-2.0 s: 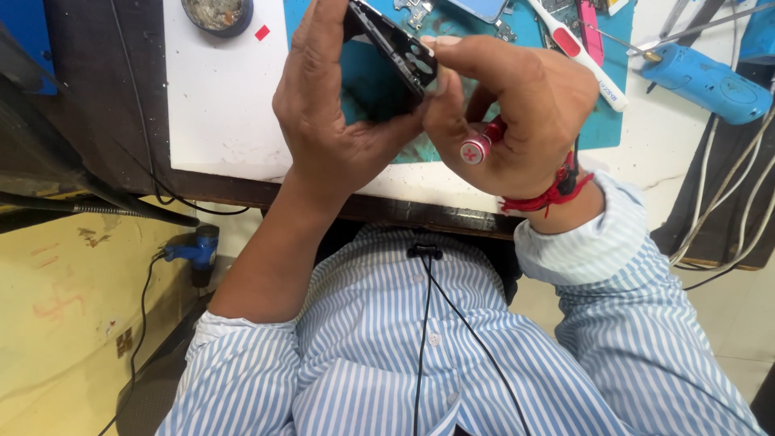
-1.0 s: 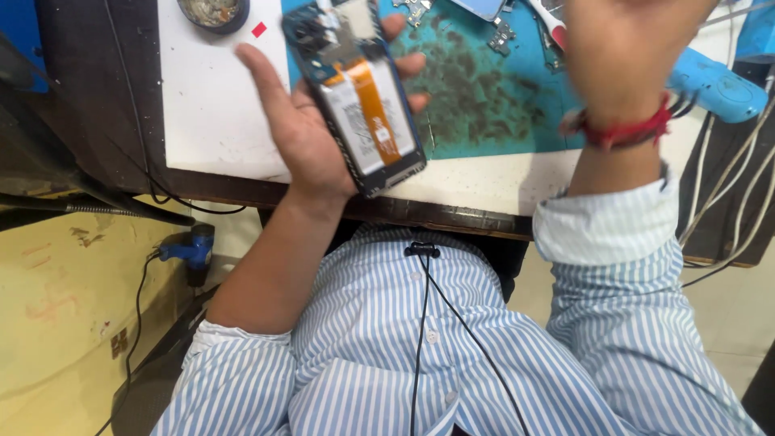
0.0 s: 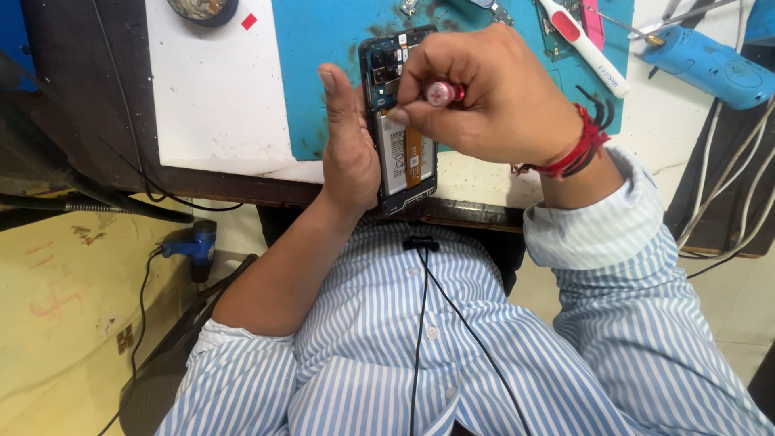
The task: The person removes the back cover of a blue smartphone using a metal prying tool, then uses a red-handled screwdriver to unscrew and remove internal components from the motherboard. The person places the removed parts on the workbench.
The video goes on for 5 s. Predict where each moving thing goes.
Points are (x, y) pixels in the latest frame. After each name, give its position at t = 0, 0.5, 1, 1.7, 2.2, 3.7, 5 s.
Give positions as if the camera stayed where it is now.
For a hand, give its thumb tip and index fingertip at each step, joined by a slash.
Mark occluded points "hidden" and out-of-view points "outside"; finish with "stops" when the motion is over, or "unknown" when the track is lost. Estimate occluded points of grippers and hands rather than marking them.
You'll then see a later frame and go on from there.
opened smartphone with exposed battery: (398, 121) (364, 90) (392, 97) (381, 100) (383, 102) (378, 93) (377, 92)
red-handled screwdriver: (452, 93) (518, 29) (535, 37) (485, 53) (459, 51) (457, 37) (480, 21)
left hand: (315, 77)/(411, 92) (257, 66)/(322, 11) (423, 127)/(400, 63) (448, 148)/(418, 56) (451, 148)/(418, 59) (444, 109)/(432, 55) (444, 108)/(429, 58)
right hand: (407, 117)/(420, 103) outside/(492, 7) (548, 21)/(579, 6) (476, 49)/(501, 24) (445, 49)/(436, 22) (469, 34)/outside (495, 10)/outside

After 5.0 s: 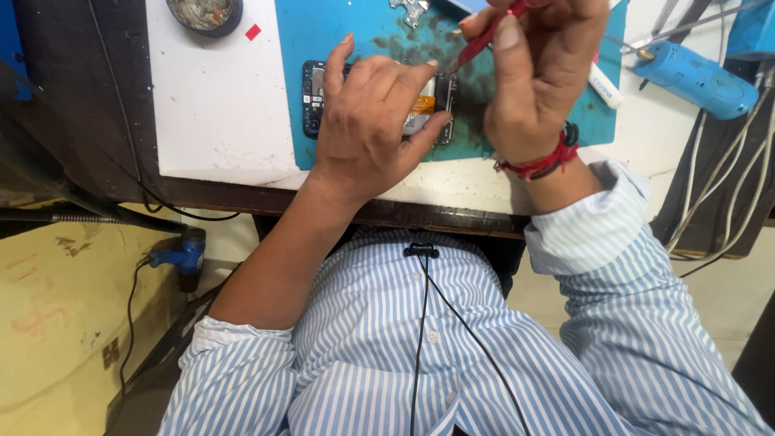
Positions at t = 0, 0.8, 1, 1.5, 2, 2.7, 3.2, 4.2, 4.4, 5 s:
opened smartphone with exposed battery: (379, 103) (381, 105) (381, 106) (380, 106) (381, 107) (379, 108) (381, 116) (391, 126) (400, 127) (400, 118)
red-handled screwdriver: (487, 36) (485, 41) (486, 41) (470, 59) (476, 42) (466, 62) (464, 71) (467, 65) (483, 74) (506, 64)
left hand: (445, 119)/(432, 70) (440, 111)/(431, 88) (440, 111)/(432, 90) (442, 111)/(432, 90) (440, 113)/(431, 93) (440, 115)/(430, 94) (442, 122)/(431, 103) (448, 129)/(435, 110) (458, 129)/(446, 112) (460, 126)/(448, 104)
right hand: (501, 26)/outside (490, 26)/(512, 1) (466, 42)/(495, 10) (460, 65)/(474, 40) (489, 39)/(483, 7) (472, 52)/(470, 26) (467, 73)/(459, 58) (479, 78)/(468, 54) (491, 75)/(482, 49) (514, 53)/(526, 7)

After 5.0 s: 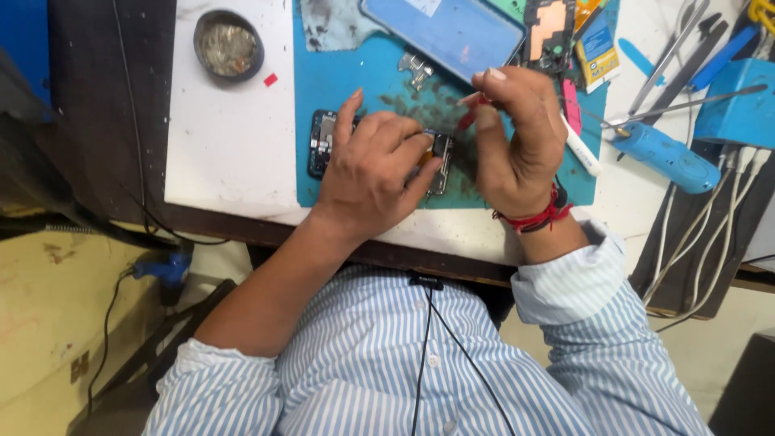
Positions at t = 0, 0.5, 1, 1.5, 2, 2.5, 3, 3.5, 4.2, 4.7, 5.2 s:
red-handled screwdriver: (475, 111) (508, 117) (479, 135) (463, 137) (463, 128) (462, 134) (469, 132) (476, 129) (489, 142) (485, 151) (474, 161)
right hand: (482, 102)/(490, 65) (519, 121)/(553, 87) (485, 141)/(509, 112) (451, 138)/(464, 120) (460, 134)/(466, 109) (471, 133)/(473, 109) (482, 137)/(485, 108) (478, 133)/(487, 108) (500, 145)/(537, 118) (491, 156)/(519, 131) (463, 163)/(488, 155)

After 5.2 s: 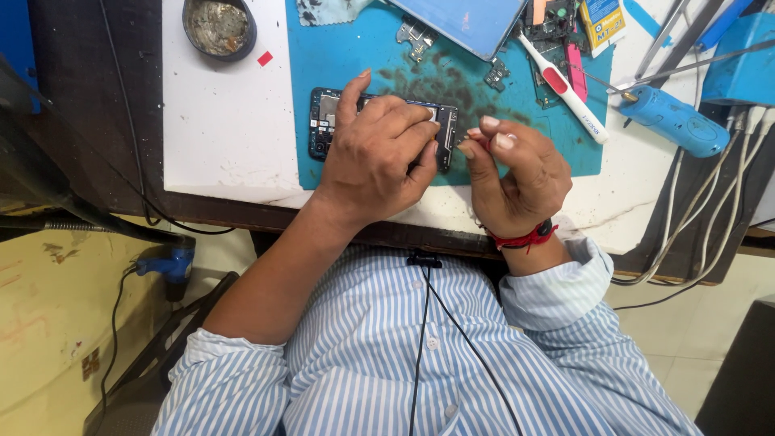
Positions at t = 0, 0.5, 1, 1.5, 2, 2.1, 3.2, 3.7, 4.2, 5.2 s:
red-handled screwdriver: (482, 142) (476, 148) (473, 131) (473, 128) (477, 131) (481, 122) (485, 123) (486, 120) (496, 132) (451, 127)
left hand: (434, 145)/(433, 130) (434, 143)/(433, 130) (433, 141)/(433, 126) (434, 142)/(434, 127) (435, 141)/(435, 126) (435, 140)/(434, 125) (436, 150)/(435, 127) (444, 159)/(438, 122) (424, 137)/(439, 116) (424, 132)/(432, 116)
right hand: (469, 144)/(497, 136) (467, 148)/(484, 139) (463, 134)/(476, 114) (471, 133)/(480, 113) (485, 132)/(484, 112) (489, 126)/(491, 104) (485, 129)/(501, 104) (491, 125)/(520, 96) (501, 141)/(540, 117) (446, 126)/(451, 108)

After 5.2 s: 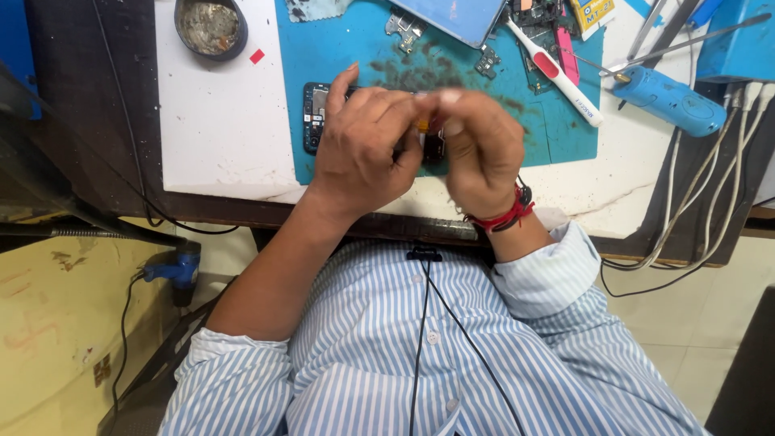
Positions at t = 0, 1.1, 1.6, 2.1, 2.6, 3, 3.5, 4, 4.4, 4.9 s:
red-handled screwdriver: (437, 121) (439, 122) (448, 124) (449, 117) (439, 121) (438, 124) (492, 103) (491, 127) (471, 143) (458, 145)
left hand: (414, 128)/(421, 111) (415, 128)/(425, 115) (414, 126)/(425, 113) (413, 129)/(425, 114) (415, 128)/(427, 112) (414, 129)/(425, 114) (439, 148)/(436, 123) (421, 145)/(434, 122) stops
right hand: (432, 120)/(435, 102) (444, 126)/(447, 103) (461, 116)/(451, 96) (461, 121)/(462, 96) (441, 124)/(440, 106) (450, 127)/(442, 109) (508, 109)/(551, 75) (495, 134)/(526, 108) (466, 152)/(490, 139) (447, 148)/(460, 131)

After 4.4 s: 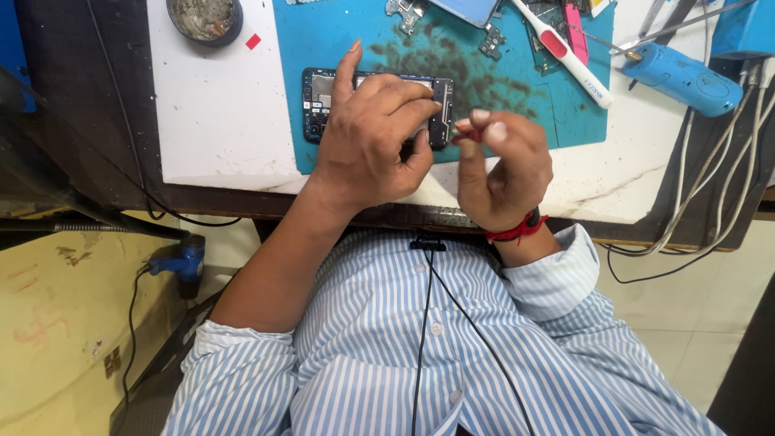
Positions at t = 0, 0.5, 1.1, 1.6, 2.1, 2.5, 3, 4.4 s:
red-handled screwdriver: (473, 133) (460, 135) (457, 139) (462, 140) (467, 138) (472, 121) (485, 124) (507, 108)
left hand: (422, 134)/(435, 111) (425, 133)/(434, 111) (427, 135)/(433, 114) (425, 134)/(434, 112) (453, 152)/(450, 75) (464, 138)/(454, 51) (463, 138)/(449, 62) (464, 143)/(451, 67)
right hand: (469, 142)/(494, 128) (449, 138)/(462, 120) (456, 139)/(458, 130) (469, 140)/(470, 129) (471, 144)/(479, 131) (472, 131)/(478, 117) (479, 128)/(495, 105) (512, 115)/(561, 82)

